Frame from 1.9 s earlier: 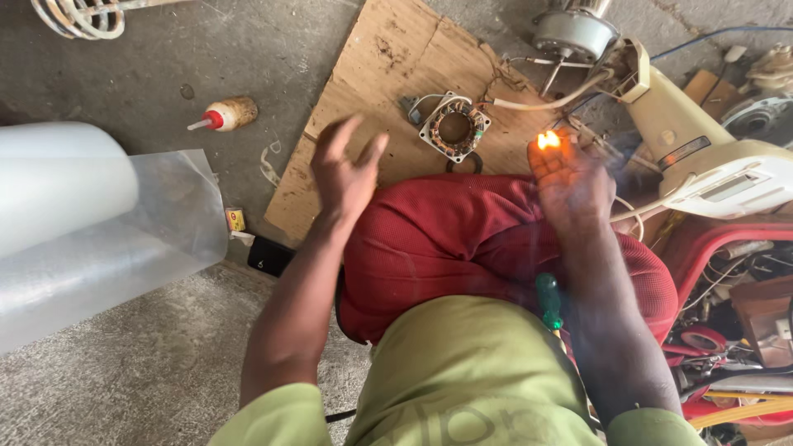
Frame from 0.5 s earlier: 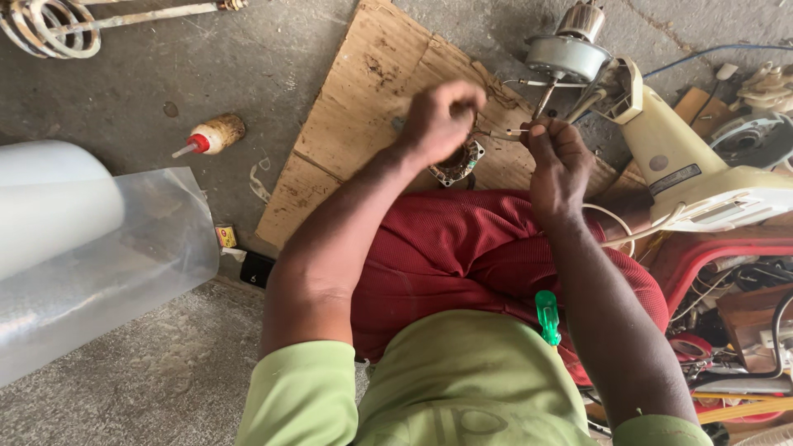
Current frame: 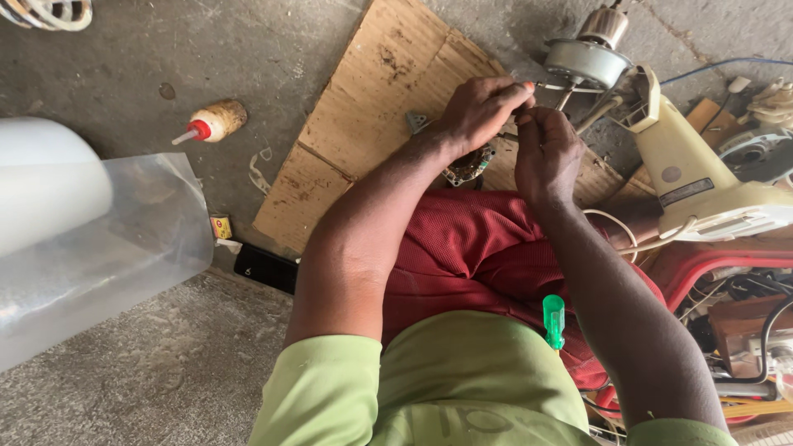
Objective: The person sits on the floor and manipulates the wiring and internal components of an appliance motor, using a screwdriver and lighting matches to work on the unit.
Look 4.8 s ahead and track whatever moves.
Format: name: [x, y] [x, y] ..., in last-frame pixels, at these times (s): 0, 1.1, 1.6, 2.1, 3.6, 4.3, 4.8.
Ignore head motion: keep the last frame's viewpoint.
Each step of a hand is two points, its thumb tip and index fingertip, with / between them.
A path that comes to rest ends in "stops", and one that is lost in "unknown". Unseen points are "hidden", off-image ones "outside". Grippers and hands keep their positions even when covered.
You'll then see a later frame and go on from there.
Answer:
motor stator with copper windings: [468, 165] [468, 165] [468, 165] [468, 165] [468, 174] [464, 151] [456, 128]
left hand: [526, 86]/[525, 107] [531, 93]/[525, 107] [531, 94]/[525, 106] [513, 97]/[512, 98] [448, 191]/[467, 146] [462, 111]/[434, 136] [453, 137]/[435, 89]
right hand: [525, 114]/[526, 116] [520, 116]/[520, 115] [515, 119]/[518, 116] [558, 119]/[555, 118] [562, 175]/[567, 163] [564, 173]/[570, 161] [570, 177]/[578, 165]

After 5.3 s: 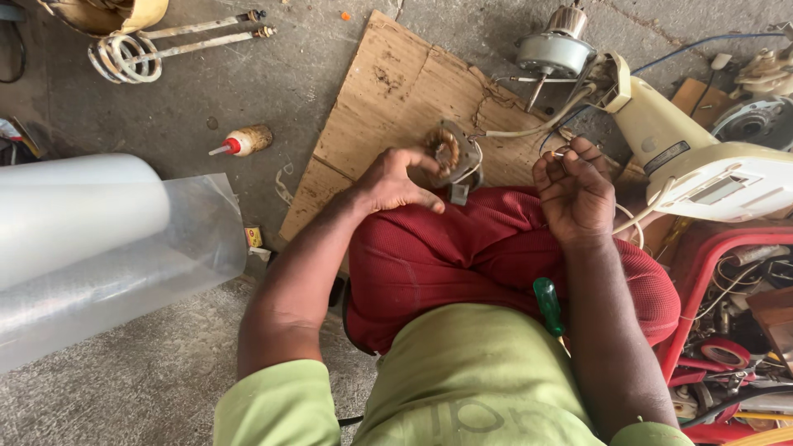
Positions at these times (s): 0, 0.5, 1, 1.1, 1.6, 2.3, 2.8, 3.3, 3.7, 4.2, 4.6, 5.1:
motor stator with copper windings: [454, 155] [464, 162] [454, 171] [457, 168] [465, 174] [456, 184] stops
wooden matchstick: [558, 155] [548, 164] [532, 167] [524, 168] [515, 165] [502, 160] [496, 161] [500, 162] [499, 163] [499, 166] [517, 153] hidden
left hand: [442, 212]/[437, 171] [479, 139]/[456, 150] [472, 184]/[432, 142] [472, 190]/[434, 139] [476, 145]/[476, 137] [473, 156]/[472, 148] [471, 158]/[472, 153] [474, 154]/[471, 149] [476, 149]/[469, 144] [466, 145]/[460, 146] [474, 149]/[467, 146] [477, 153]/[475, 149]
right hand: [573, 157]/[580, 144] [565, 164]/[571, 152] [551, 166]/[556, 154] [542, 170]/[550, 155] [530, 164]/[536, 155] [515, 155]/[523, 148] [510, 155]/[518, 148] [512, 155]/[518, 146] [513, 154]/[518, 145] [511, 158]/[516, 150] [531, 150]/[540, 149] [558, 147]/[548, 145]

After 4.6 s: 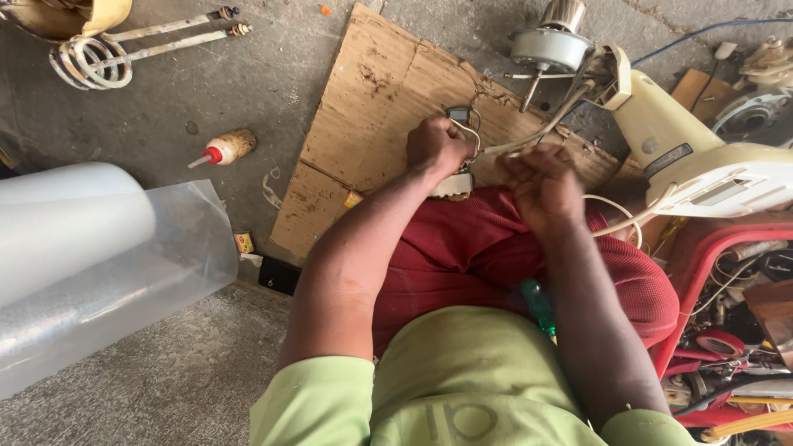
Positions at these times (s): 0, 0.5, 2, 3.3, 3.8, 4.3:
left hand: [470, 147]/[462, 143] [473, 150]/[471, 146] [477, 147]/[468, 124] [472, 155]/[468, 131] [476, 155]/[472, 132] [484, 148]/[470, 124]
right hand: [529, 152]/[538, 150] [557, 150]/[547, 148] [490, 164]/[483, 162] [489, 165]/[484, 165] [490, 162]/[483, 163] [490, 164]/[489, 168]

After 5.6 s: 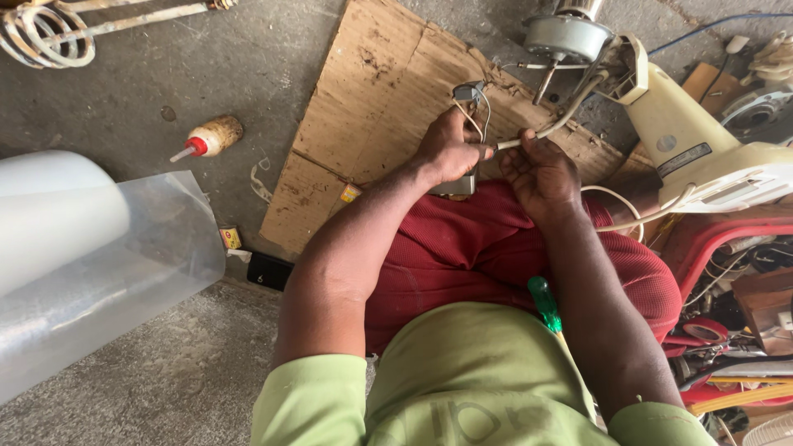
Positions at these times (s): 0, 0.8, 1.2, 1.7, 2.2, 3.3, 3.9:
motor stator with copper windings: [456, 185] [458, 179] [447, 171] stops
yellow and orange matchbox: [351, 193] [351, 193] [351, 193] [376, 202] [421, 217] [503, 267] [474, 244]
left hand: [490, 153]/[478, 121] [478, 139]/[464, 123] [388, 104]/[377, 101] [367, 179]/[343, 184] [405, 227]/[391, 204] [486, 284]/[483, 266] [470, 284]/[468, 220]
right hand: [531, 133]/[521, 136] [487, 151]/[481, 153] [516, 181]/[513, 170] [531, 229]/[521, 212] [520, 236]/[515, 211] [523, 284]/[521, 265] [503, 269]/[493, 267]

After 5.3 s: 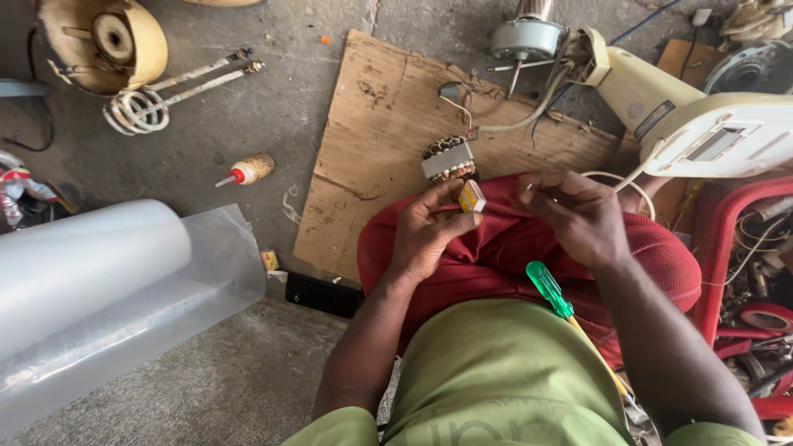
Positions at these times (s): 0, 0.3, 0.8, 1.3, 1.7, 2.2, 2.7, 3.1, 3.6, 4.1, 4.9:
yellow and orange matchbox: [471, 197] [482, 195] [469, 197] [376, 181] stops
wooden matchstick: [528, 187] [500, 187] [500, 165] [499, 150] [493, 158] hidden hidden hidden hidden hidden hidden
left hand: [474, 218]/[466, 184] [479, 215]/[477, 189] [468, 213]/[469, 186] [380, 156]/[342, 137] [486, 85]/[489, 98] [510, 130]/[491, 136] [513, 131]/[486, 116] [509, 130]/[486, 118] [504, 127]/[491, 118] [495, 120]/[491, 118] [506, 129]/[492, 113]
right hand: [531, 198]/[525, 184] [515, 189]/[512, 181] [529, 168]/[521, 163] [522, 135]/[513, 130] [511, 146]/[497, 141] [479, 154]/[480, 160] [511, 154]/[491, 152] [512, 154]/[489, 150] [514, 154]/[490, 149] [512, 161]/[492, 155] [515, 162]/[494, 154]

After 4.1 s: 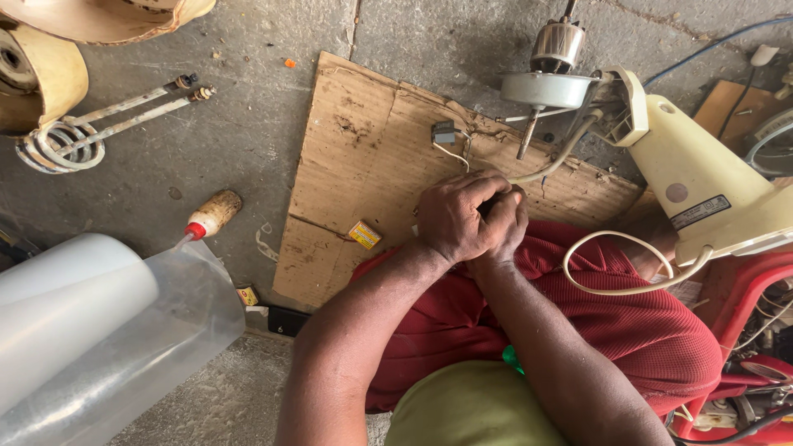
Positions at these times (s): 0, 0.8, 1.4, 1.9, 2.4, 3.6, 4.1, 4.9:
motor stator with copper windings: [449, 202] [449, 202] [449, 202] [449, 202] [465, 198] [468, 204] [471, 204] [475, 208]
left hand: [510, 196]/[505, 187] [522, 207]/[507, 181] [530, 211]/[503, 175] [509, 190]/[493, 167] [473, 186]/[473, 183] [479, 214]/[474, 191] [481, 214]/[474, 188] [478, 221]/[476, 189]
right hand: [521, 198]/[499, 188] [525, 199]/[501, 187] [512, 193]/[495, 188] [509, 198]/[500, 192] [744, 166]/[733, 154] [519, 221]/[524, 217] [485, 199]/[484, 191] [486, 193]/[488, 187]

